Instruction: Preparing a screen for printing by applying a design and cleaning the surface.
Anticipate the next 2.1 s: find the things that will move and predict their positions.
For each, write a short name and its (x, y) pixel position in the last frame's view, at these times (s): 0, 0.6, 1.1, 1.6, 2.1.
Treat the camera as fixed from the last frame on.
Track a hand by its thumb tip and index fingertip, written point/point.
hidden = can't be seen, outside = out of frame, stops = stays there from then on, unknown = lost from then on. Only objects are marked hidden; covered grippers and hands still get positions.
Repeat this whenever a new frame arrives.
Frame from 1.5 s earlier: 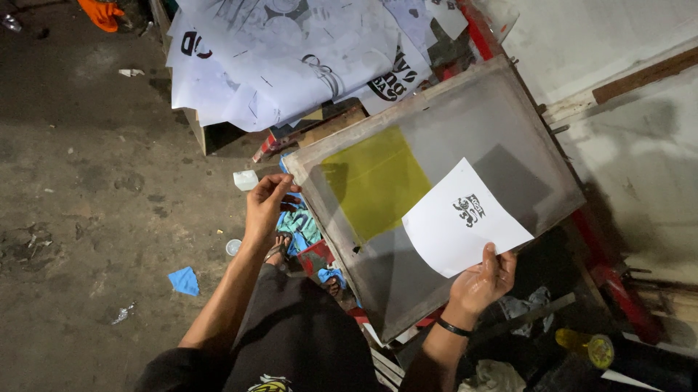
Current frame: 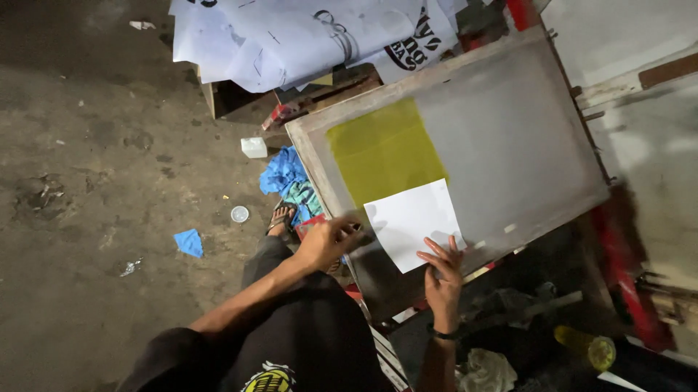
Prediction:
white paper sheet with black printed logo: (414, 224) (417, 222) (415, 222) (417, 218) (458, 215)
left hand: (360, 236)/(359, 223) (367, 240)/(371, 207) (367, 240)/(369, 207) (362, 239)/(364, 208) (358, 216)/(351, 187)
right hand: (430, 262)/(417, 256) (427, 263)/(414, 257) (424, 262)/(413, 254) (432, 259)/(422, 250) (476, 238)/(474, 241)

